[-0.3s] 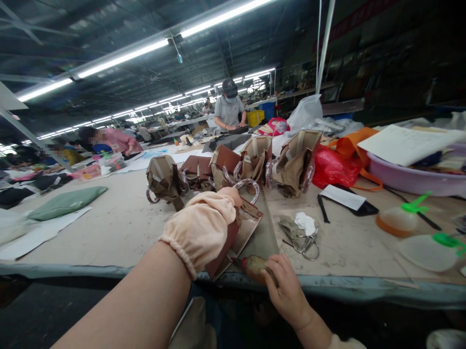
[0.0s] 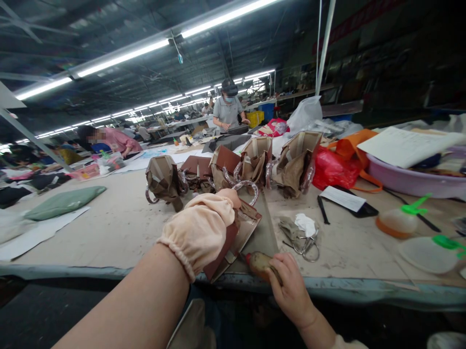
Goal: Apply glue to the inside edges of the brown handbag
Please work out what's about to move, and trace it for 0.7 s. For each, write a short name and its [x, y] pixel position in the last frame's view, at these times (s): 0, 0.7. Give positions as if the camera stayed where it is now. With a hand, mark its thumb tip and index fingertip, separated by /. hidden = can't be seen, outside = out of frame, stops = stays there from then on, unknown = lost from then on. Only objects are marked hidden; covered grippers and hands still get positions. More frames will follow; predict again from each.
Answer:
glue bottle with red nozzle: [261, 267] [272, 250]
left hand: [223, 223]/[229, 212] [239, 211]/[235, 205]
right hand: [271, 268]/[267, 265] [280, 254]/[277, 250]

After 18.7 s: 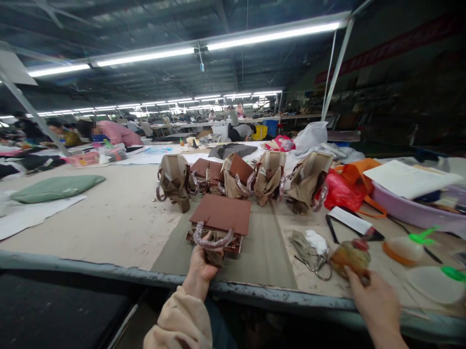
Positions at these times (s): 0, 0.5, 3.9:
glue bottle with red nozzle: [351, 258] [351, 265] [338, 258]
left hand: [212, 234]/[212, 233] [209, 242]/[210, 237] [207, 242]/[208, 244]
right hand: [345, 268]/[355, 276] [348, 287]/[364, 282] [329, 263]/[332, 254]

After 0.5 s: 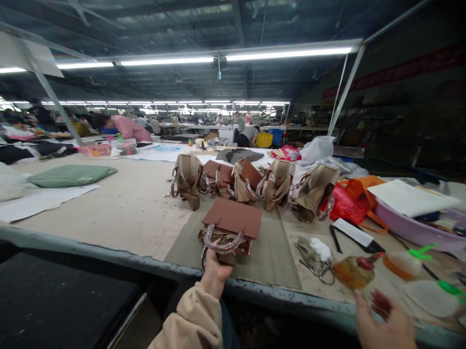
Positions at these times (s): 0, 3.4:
brown handbag with wrapped handles: [229, 229] [234, 219]
glue bottle with red nozzle: [355, 270] [342, 264]
right hand: [352, 290]/[367, 287] [333, 268]/[336, 260]

